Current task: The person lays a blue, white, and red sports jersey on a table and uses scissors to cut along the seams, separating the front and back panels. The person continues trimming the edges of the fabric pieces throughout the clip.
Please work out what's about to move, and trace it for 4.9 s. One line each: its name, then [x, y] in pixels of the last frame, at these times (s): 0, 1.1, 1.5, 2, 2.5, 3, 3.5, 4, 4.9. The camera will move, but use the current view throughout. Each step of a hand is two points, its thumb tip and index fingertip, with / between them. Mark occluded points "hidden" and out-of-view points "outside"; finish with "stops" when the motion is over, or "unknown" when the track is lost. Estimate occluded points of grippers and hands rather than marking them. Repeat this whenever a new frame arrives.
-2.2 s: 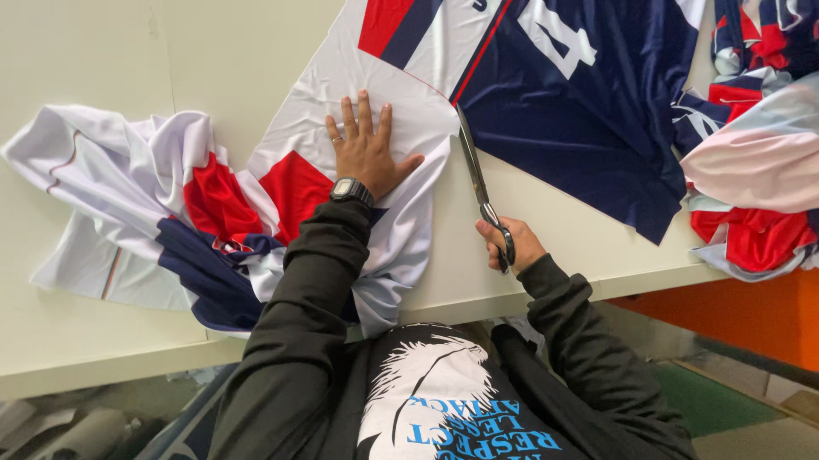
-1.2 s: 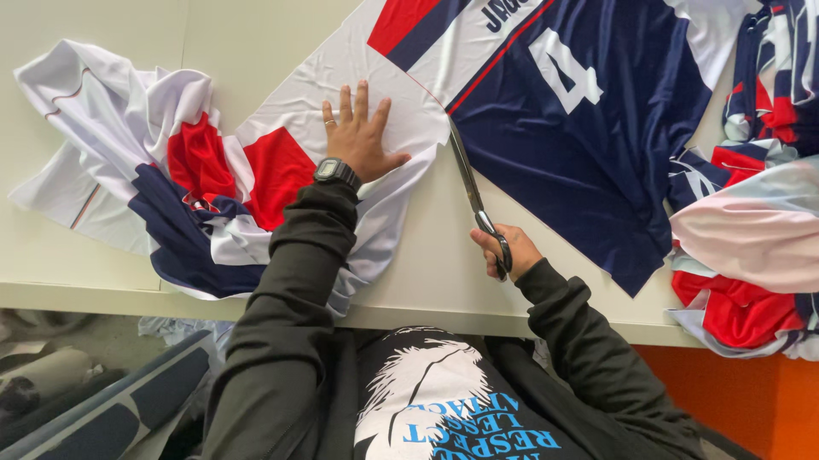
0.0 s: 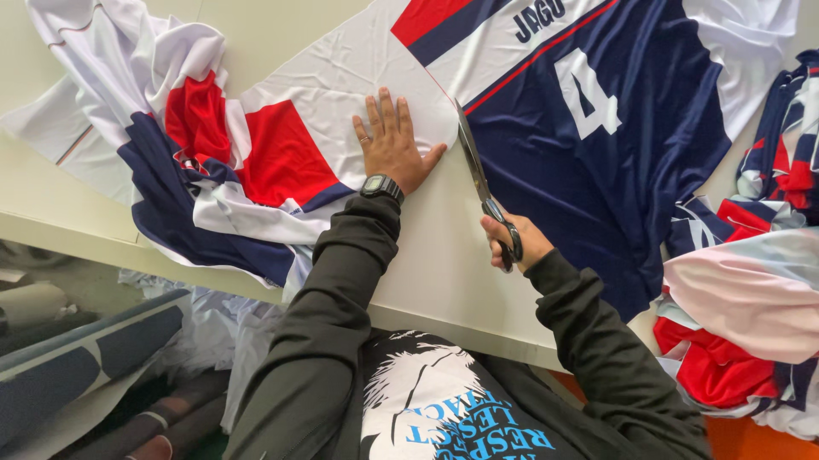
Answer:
large black tailor's scissors: [488, 201] [507, 178] [514, 179] [512, 166] [504, 151] [505, 151] [502, 143] [488, 124] [487, 126]
right hand: [484, 215]/[492, 238] [505, 205]/[522, 219] [510, 203]/[530, 215] [514, 186]/[532, 201] [505, 169]/[523, 186] [505, 171]/[529, 184] [504, 160]/[527, 178] [488, 140]/[508, 158] [488, 144]/[513, 160]

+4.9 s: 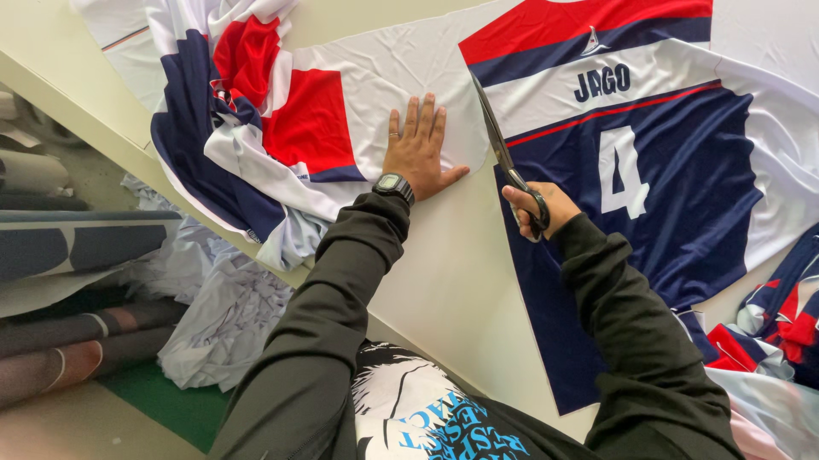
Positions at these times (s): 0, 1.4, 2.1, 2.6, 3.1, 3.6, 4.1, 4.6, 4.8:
large black tailor's scissors: [511, 171] [502, 130] [498, 123] [491, 105] [493, 103] [592, 240] [457, 270] [493, 310] [554, 308]
jersey back panel printed JAGO 4: [619, 172] [619, 172] [619, 172] [619, 172] [619, 172] [619, 172] [560, 174] [510, 160] [525, 155]
crumpled white, red and navy jersey fabric: [258, 111] [258, 111] [258, 111] [258, 111] [259, 100] outside outside stops
left hand: [463, 170]/[439, 106] [462, 168]/[437, 103] [462, 167]/[436, 101] [461, 167]/[434, 102] [456, 184]/[437, 118] [258, 16]/outside [436, 62]/[457, 17] [340, 47]/outside [332, 73]/[319, 27]
right hand: [505, 187]/[521, 212] [501, 145]/[512, 172] [500, 139]/[511, 167] [488, 120]/[499, 145] [485, 128]/[501, 145] [545, 256]/[584, 269] [418, 302]/[453, 310] [474, 331]/[507, 338] [524, 331]/[551, 344]

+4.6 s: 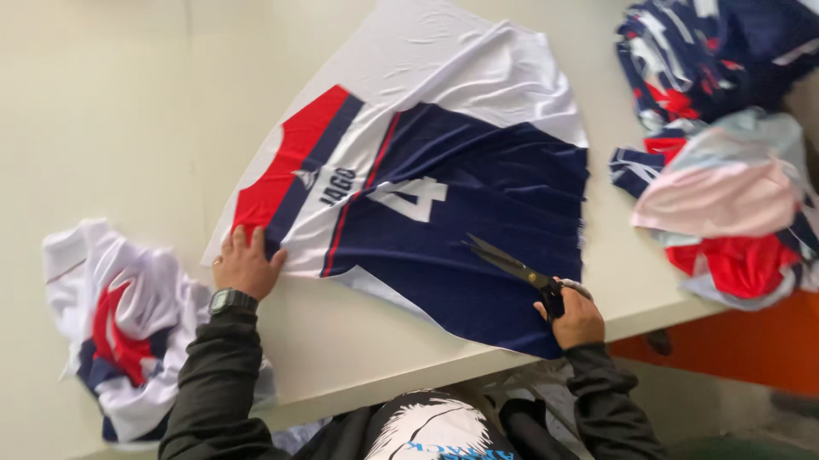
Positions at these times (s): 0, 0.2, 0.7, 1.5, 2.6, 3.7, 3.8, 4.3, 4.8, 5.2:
large black tailor's scissors: [532, 277] [567, 232] [516, 98] [466, 56] [548, 133] [437, 338] [429, 337] [411, 319] stops
jersey back panel printed JAGO 4: [416, 201] [425, 192] [446, 190] [388, 121] [470, 155] stops
left hand: [283, 248]/[256, 226] [293, 264]/[264, 251] [366, 161]/[346, 121] [312, 130]/[278, 96] [332, 242]/[315, 219] [352, 270]/[350, 265] stops
right hand: [539, 304]/[561, 283] [569, 266]/[595, 254] [513, 127]/[536, 112] [469, 91]/[490, 66] [547, 168]/[573, 151] [443, 366]/[452, 382] [434, 359]/[443, 375] [414, 338]/[426, 354] stops

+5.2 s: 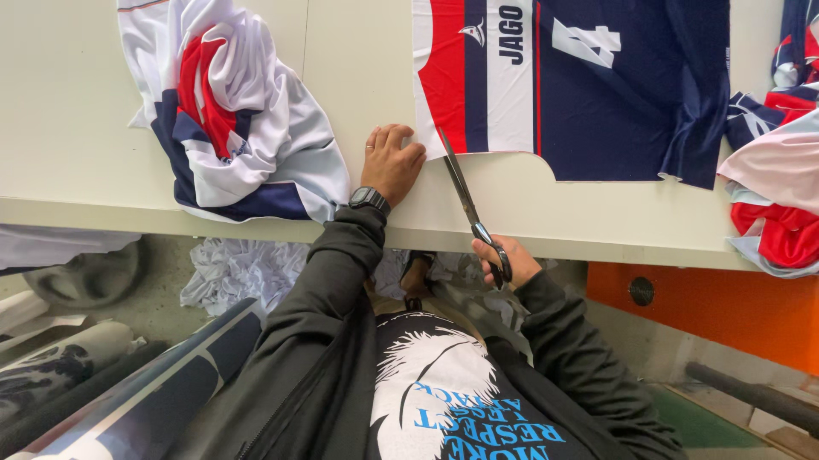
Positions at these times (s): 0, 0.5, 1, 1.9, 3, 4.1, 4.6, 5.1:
large black tailor's scissors: [473, 221] [473, 221] [472, 221] [468, 206] [456, 188] [447, 154] stops
right hand: [476, 240]/[479, 256] [471, 240]/[476, 255] [468, 242]/[475, 254] [471, 227]/[475, 246] [452, 205]/[463, 224] [444, 172]/[456, 194] stops

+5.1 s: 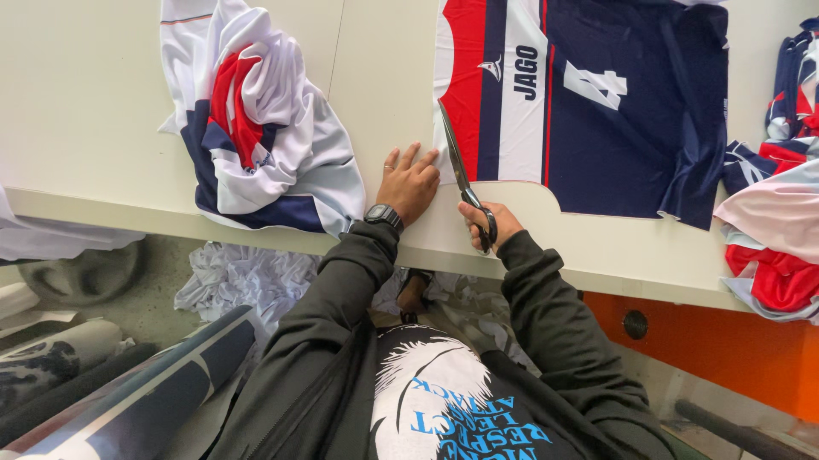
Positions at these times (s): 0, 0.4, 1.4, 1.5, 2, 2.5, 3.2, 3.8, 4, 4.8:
large black tailor's scissors: [465, 187] [466, 187] [466, 173] [480, 159] [559, 132] outside outside [523, 54] [546, 60] outside
jersey back panel printed JAGO 4: [590, 91] [590, 91] [590, 91] [590, 91] [582, 19] outside outside outside outside outside
small white fabric scrap: hidden hidden [430, 154] [418, 158] [317, 69] [317, 69] [317, 69] [317, 69] [317, 69] [361, 86]
left hand: [435, 179]/[433, 176] [435, 178]/[432, 175] [418, 175]/[420, 169] [403, 170]/[404, 165] [442, 127]/[420, 130] [405, 35]/outside [331, 33]/[294, 0] [350, 79]/[326, 30] [338, 99]/[323, 45] outside
right hand: [461, 203]/[470, 221] [461, 204]/[473, 219] [471, 186]/[474, 203] [480, 190]/[489, 195] [546, 173]/[577, 156] [587, 33]/[612, 20] [494, 29]/outside [531, 92]/[557, 65] [550, 102]/[575, 81] outside

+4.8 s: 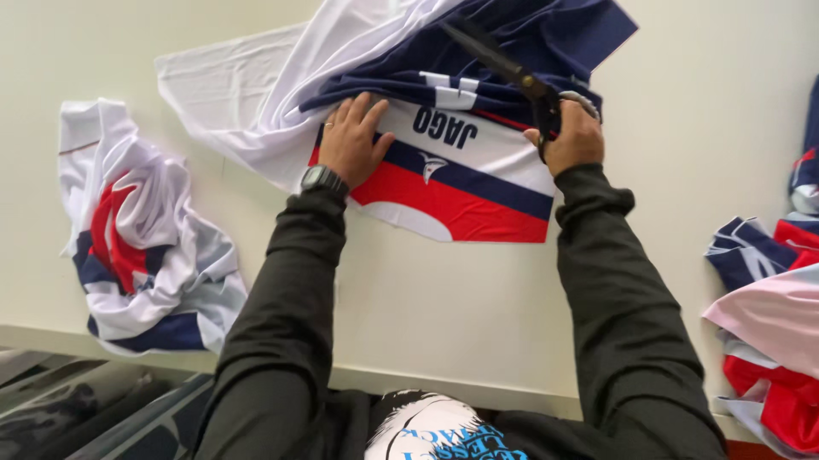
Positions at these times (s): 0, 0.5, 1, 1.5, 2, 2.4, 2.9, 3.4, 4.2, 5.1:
large black tailor's scissors: [526, 82] [529, 204] [558, 215] [560, 226] [537, 375] [508, 349] [502, 335] [504, 334] [513, 330] [518, 328]
jersey back panel printed JAGO 4: [448, 92] [462, 161] stops
small white fabric scrap: [316, 292] [344, 292] hidden hidden hidden hidden hidden hidden hidden hidden
left hand: [387, 139]/[376, 105] [332, 289]/[331, 278] [326, 378]/[353, 356] [372, 234]/[362, 195] [422, 251]/[417, 232] [432, 250]/[427, 229] [430, 253]/[424, 231] [431, 253]/[424, 232] [440, 267]/[422, 232] [432, 269]/[418, 236]
right hand: [520, 138]/[556, 105] [527, 246]/[558, 226] [547, 259]/[579, 242] [554, 275]/[589, 253] [542, 413]/[541, 415] [514, 382]/[518, 388] [507, 362]/[515, 372] [507, 362]/[516, 370] [517, 360]/[530, 364] [525, 359]/[543, 361]

